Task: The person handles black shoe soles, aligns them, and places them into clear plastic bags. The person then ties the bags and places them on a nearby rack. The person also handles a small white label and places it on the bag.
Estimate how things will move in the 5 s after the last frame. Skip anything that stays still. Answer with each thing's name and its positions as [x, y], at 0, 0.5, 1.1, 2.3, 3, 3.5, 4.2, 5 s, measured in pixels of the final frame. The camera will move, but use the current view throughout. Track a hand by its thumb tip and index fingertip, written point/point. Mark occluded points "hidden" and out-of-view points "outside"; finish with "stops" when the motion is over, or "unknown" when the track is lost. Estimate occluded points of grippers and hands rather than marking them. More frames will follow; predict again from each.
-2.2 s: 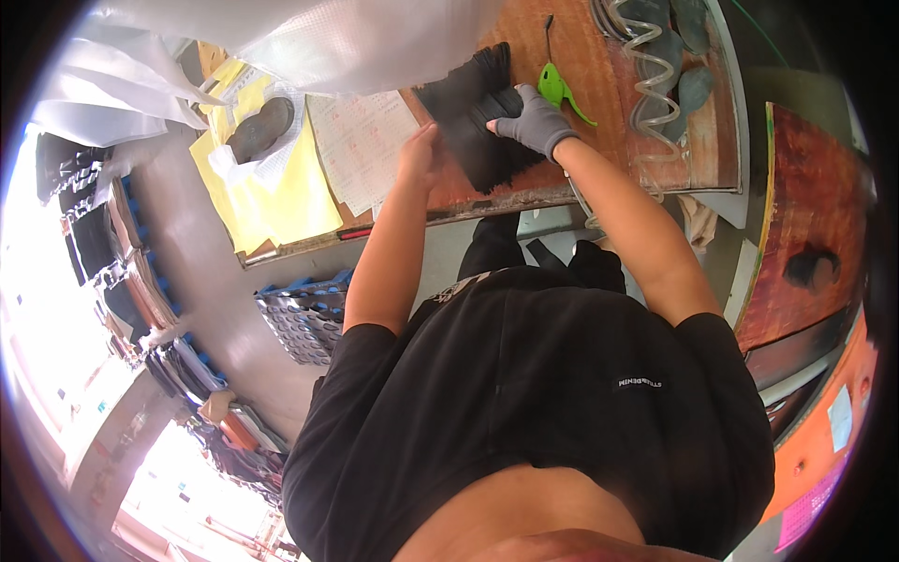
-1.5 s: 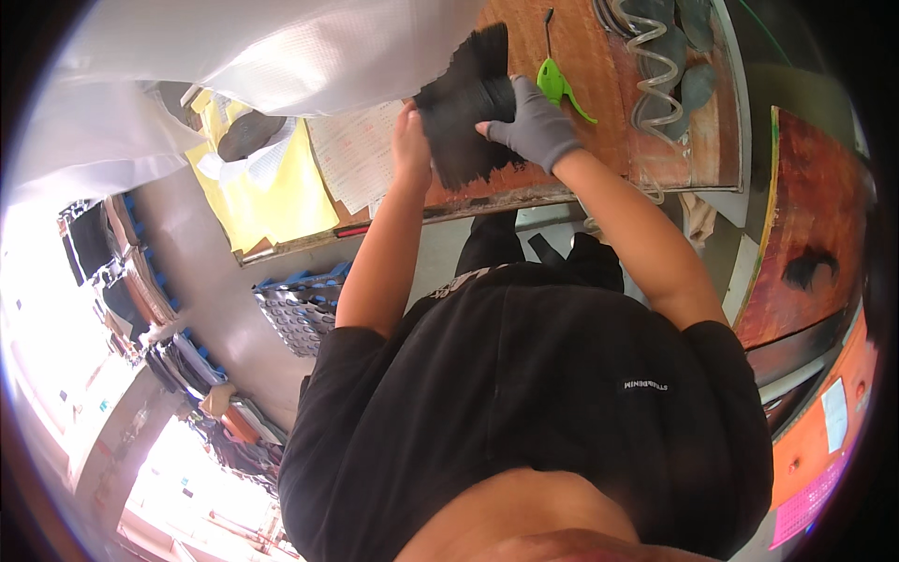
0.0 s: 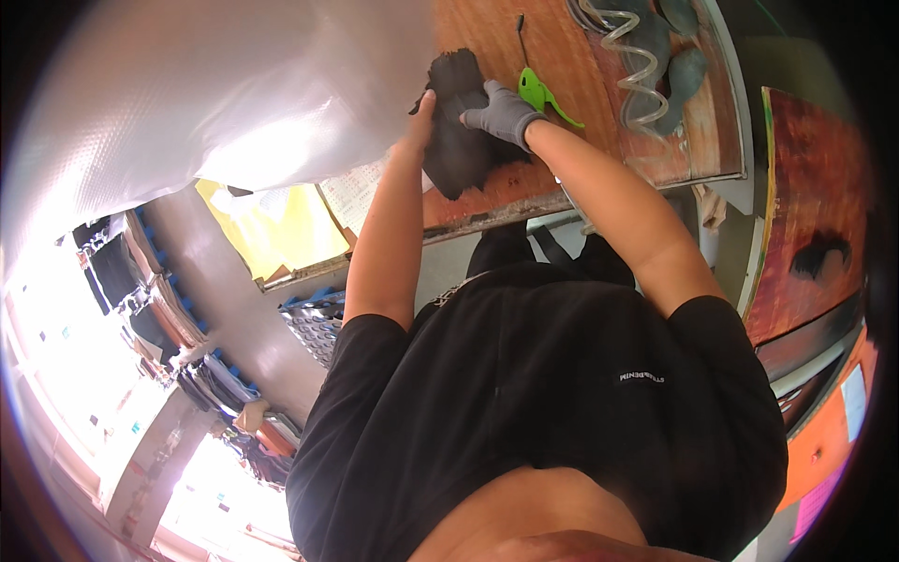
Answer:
large stack of black shoe soles: [458, 124] [448, 125] [454, 128] [487, 112] [492, 126] [457, 99] stops
handful of black shoe soles: hidden hidden hidden [434, 184] [443, 205] [467, 222] [490, 222] [496, 213]
single black shoe sole: hidden hidden hidden hidden hidden hidden [481, 203] [505, 187]
left hand: [435, 90]/[394, 100] [409, 92]/[368, 107] [439, 114]/[382, 93] [406, 173]/[417, 145] [407, 189]/[453, 165] [438, 182]/[478, 182] [440, 163]/[497, 144] [433, 154]/[503, 140]
right hand: [460, 119]/[488, 85] [456, 123]/[488, 87] [462, 121]/[498, 76] [471, 119]/[506, 71] [489, 113]/[507, 79] [469, 166]/[475, 169] [500, 219]/[490, 191] [521, 177]/[499, 155]

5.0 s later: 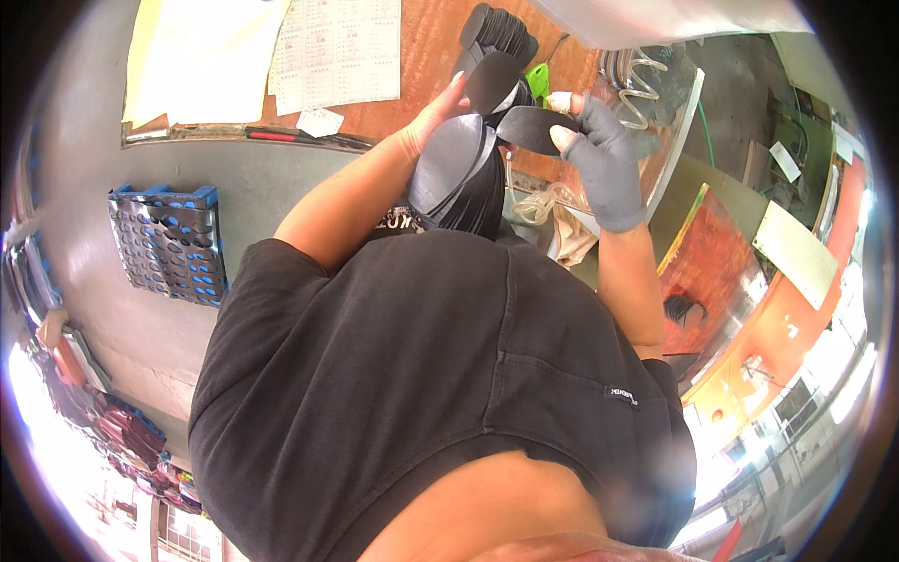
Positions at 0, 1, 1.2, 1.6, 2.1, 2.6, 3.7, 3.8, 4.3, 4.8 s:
handful of black shoe soles: [464, 152] [469, 154] [475, 155] [476, 150] [485, 152] [487, 144] [475, 150] [478, 150] [475, 153] [475, 141]
single black shoe sole: [537, 129] [560, 202] [579, 208] [614, 170] [566, 110] hidden [542, 148] [541, 164] hidden hidden
left hand: [450, 68]/[509, 99] [468, 78]/[516, 107] [478, 90]/[518, 116] [482, 105]/[514, 123] [494, 117]/[518, 124] [496, 123]/[517, 121] [489, 117]/[492, 101] [492, 118]/[493, 98] [480, 114]/[496, 120] [480, 102]/[484, 87]
right hand: [561, 130]/[551, 104] [574, 237]/[573, 207] [585, 224]/[601, 218] [647, 153]/[627, 152] [587, 128]/[575, 115] [551, 114]/[543, 116] [564, 135]/[568, 110] [556, 135]/[549, 118] [498, 119]/[518, 107] [502, 90]/[500, 91]

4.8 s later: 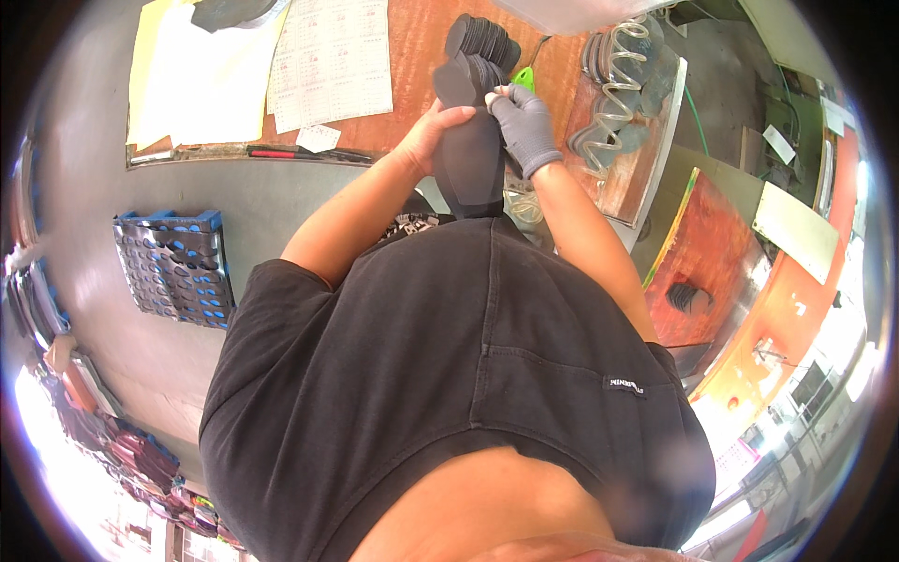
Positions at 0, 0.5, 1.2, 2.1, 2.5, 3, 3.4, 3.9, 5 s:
large stack of black shoe soles: [479, 53] [479, 53] [479, 53] [479, 53] [479, 53] [479, 53] [479, 53] [479, 53] [504, 88]
handful of black shoe soles: [466, 146] [464, 146] [402, 132] [414, 144] [433, 153] [450, 156] [459, 155] [448, 156] hidden
single black shoe sole: hidden [491, 113] [499, 117] [510, 134] [499, 141] hidden hidden hidden hidden
left hand: [468, 107]/[472, 94] [457, 96]/[483, 99] [394, 99]/[418, 111] [414, 115]/[429, 124] [446, 126]/[447, 111] [452, 120]/[460, 115] [441, 102]/[457, 109] [454, 111]/[466, 117] [461, 52]/[402, 15]
right hand: [488, 95]/[487, 96] [500, 95]/[499, 93] [526, 112]/[534, 112] [520, 114]/[518, 112] [509, 116]/[513, 112] [460, 143]/[474, 137] [489, 131]/[487, 122] [453, 151]/[462, 124] [449, 125]/[465, 105]

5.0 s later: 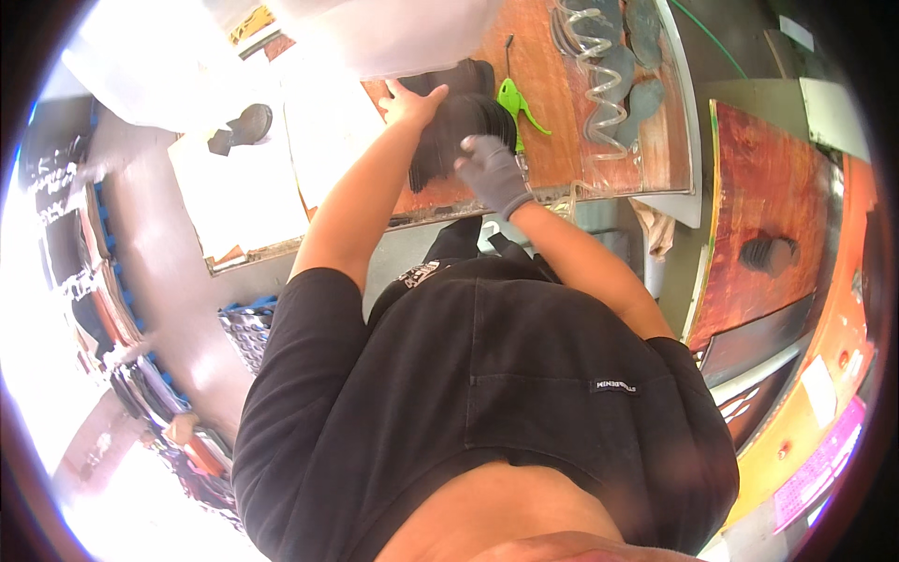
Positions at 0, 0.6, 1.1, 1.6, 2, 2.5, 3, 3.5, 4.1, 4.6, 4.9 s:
large stack of black shoe soles: [459, 124] [443, 117] [448, 123] [442, 138] [433, 126] [438, 126] [450, 138] [444, 101] [430, 102] [428, 114] [439, 114]
left hand: [446, 93]/[381, 82] [423, 124]/[397, 116] [432, 131]/[390, 122] [460, 83]/[452, 67] [377, 107]/[365, 102] [407, 134]/[409, 139] [420, 135]/[410, 130] [397, 111]/[413, 113] [397, 83]/[399, 91] [408, 96]/[400, 110] [419, 95]/[416, 103]
right hand: [457, 167]/[468, 141] [446, 137]/[481, 115] [457, 156]/[494, 116] [445, 154]/[475, 110] [447, 149]/[477, 106] [447, 138]/[483, 106] [452, 126]/[487, 95] [443, 113]/[480, 88] [437, 113]/[438, 102] [437, 121]/[457, 108] [456, 106]/[452, 106]

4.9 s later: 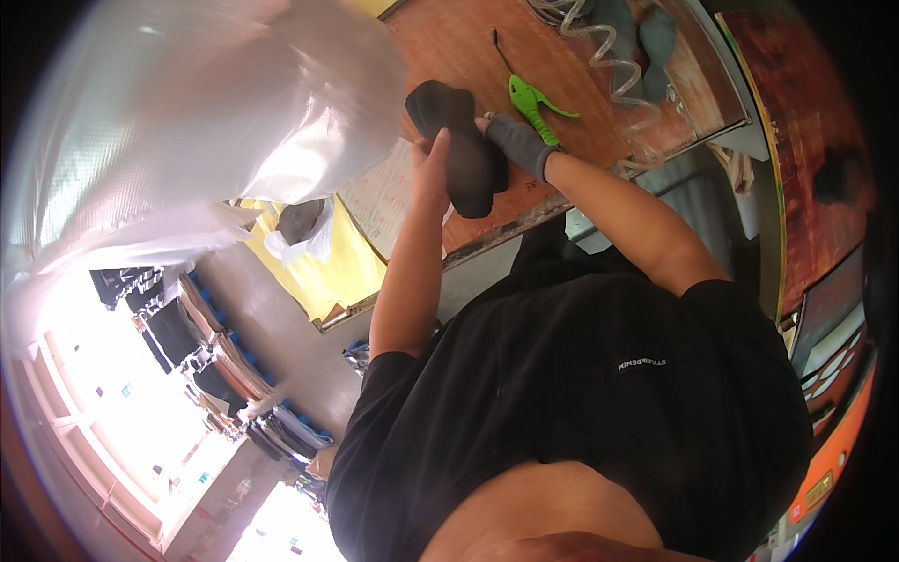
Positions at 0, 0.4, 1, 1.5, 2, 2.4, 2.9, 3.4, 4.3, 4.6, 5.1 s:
small stack of black shoe soles: [840, 177] [840, 177] [840, 177] [840, 177] [840, 177] [832, 163] [806, 181] [817, 196] [734, 176] [691, 205] [676, 214]
left hand: [436, 132]/[441, 136] [398, 106]/[441, 95] [399, 103]/[427, 91] [436, 113]/[436, 108] [477, 68]/[446, 46] unknown
right hand: [478, 123]/[478, 122] [456, 104]/[457, 104] [451, 96]/[457, 85] [456, 135]/[472, 121] [755, 154]/[767, 136] [851, 179]/[836, 169] [818, 186]/[809, 178] [832, 186]/[822, 179] [744, 198]/[771, 144] [754, 186]/[766, 148] [719, 122]/[704, 103]

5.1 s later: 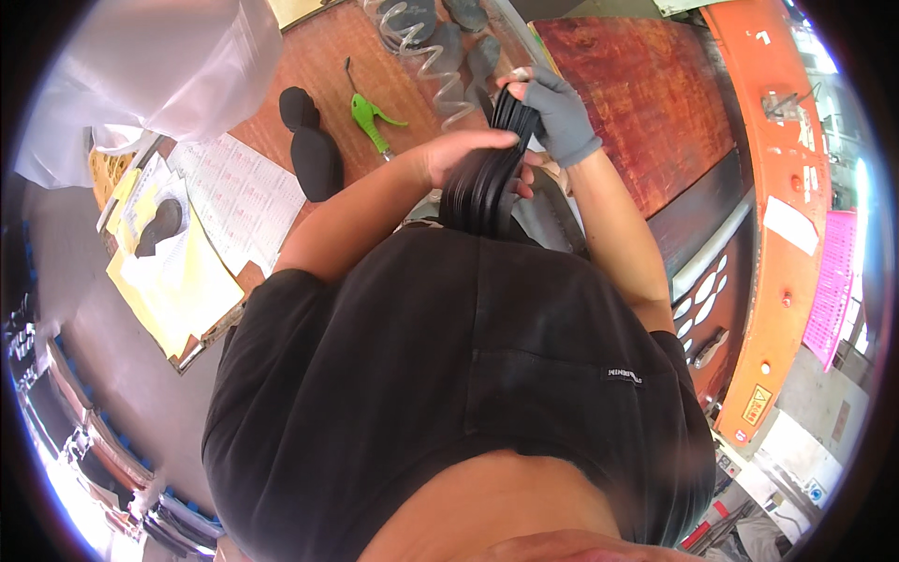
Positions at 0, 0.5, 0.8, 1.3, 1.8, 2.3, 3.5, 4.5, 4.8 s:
small stack of black shoe soles: [489, 166] [494, 170] [460, 155] [357, 186] [437, 99] [660, 133] [698, 206] [514, 140] [295, 131]
green air blow gun: [365, 115] [365, 115] [365, 115] [364, 112] [571, 160] [678, 310] [677, 339] [688, 303] [686, 307]
left hand: [514, 140]/[540, 167] [512, 140]/[526, 163] [489, 146]/[493, 156] [359, 167]/[383, 163] [455, 69]/[472, 74] [683, 143]/[681, 136] [728, 204]/[728, 209] [538, 103]/[539, 105] [285, 83]/[296, 86]
right hand: [515, 85]/[505, 79] [488, 86]/[478, 68] [430, 87]/[428, 67] [371, 153]/[377, 117] [546, 180]/[547, 153] [659, 312]/[664, 303] [660, 343]/[666, 329] [679, 294]/[675, 289] [672, 300]/[668, 296]

